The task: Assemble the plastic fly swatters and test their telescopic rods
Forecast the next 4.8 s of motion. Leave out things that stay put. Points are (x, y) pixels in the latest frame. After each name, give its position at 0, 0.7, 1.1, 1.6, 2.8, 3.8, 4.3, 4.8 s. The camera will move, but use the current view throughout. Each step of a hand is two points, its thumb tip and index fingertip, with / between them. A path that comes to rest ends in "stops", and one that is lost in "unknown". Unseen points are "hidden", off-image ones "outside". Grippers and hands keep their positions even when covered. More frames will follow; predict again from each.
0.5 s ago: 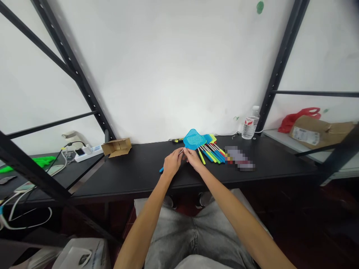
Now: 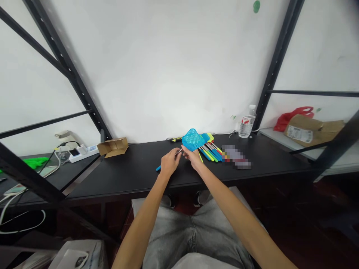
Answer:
blue telescopic fly swatter: (181, 150) (181, 152) (181, 152) (182, 151) (181, 150) (190, 148) (188, 149) (186, 149)
left hand: (180, 154)/(180, 150) (180, 153)/(180, 151) (181, 153)/(181, 152) (180, 154)/(180, 152) (166, 159)/(166, 157) (177, 156)/(177, 154) (171, 158)/(171, 156) (164, 160)/(165, 157)
right hand: (183, 147)/(182, 147) (182, 148)/(183, 150) (183, 148)/(184, 149) (185, 146)/(186, 148) (192, 143)/(191, 145) (182, 148)/(181, 152) (185, 145)/(183, 150) (191, 143)/(187, 148)

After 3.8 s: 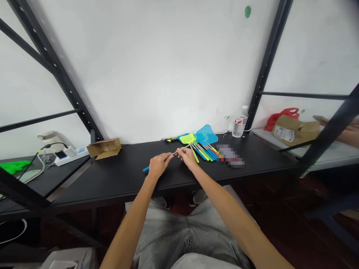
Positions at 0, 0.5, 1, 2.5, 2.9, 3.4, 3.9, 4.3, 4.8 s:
blue telescopic fly swatter: (185, 148) (183, 149) (182, 149) (183, 148) (197, 145) (203, 142) (199, 144) (195, 145) (191, 146)
left hand: (172, 156)/(172, 154) (166, 159)/(166, 157) (159, 161)/(160, 158) (151, 159)/(150, 158) (163, 160)/(163, 156) (169, 158)/(169, 156) (157, 159)/(158, 158) (149, 160)/(150, 159) (147, 159)/(147, 158)
right hand: (178, 148)/(176, 152) (181, 146)/(178, 150) (186, 143)/(183, 148) (197, 139)/(192, 144) (179, 148)/(176, 151) (175, 152)/(173, 154) (178, 149)/(175, 151) (180, 147)/(177, 151) (189, 142)/(186, 146)

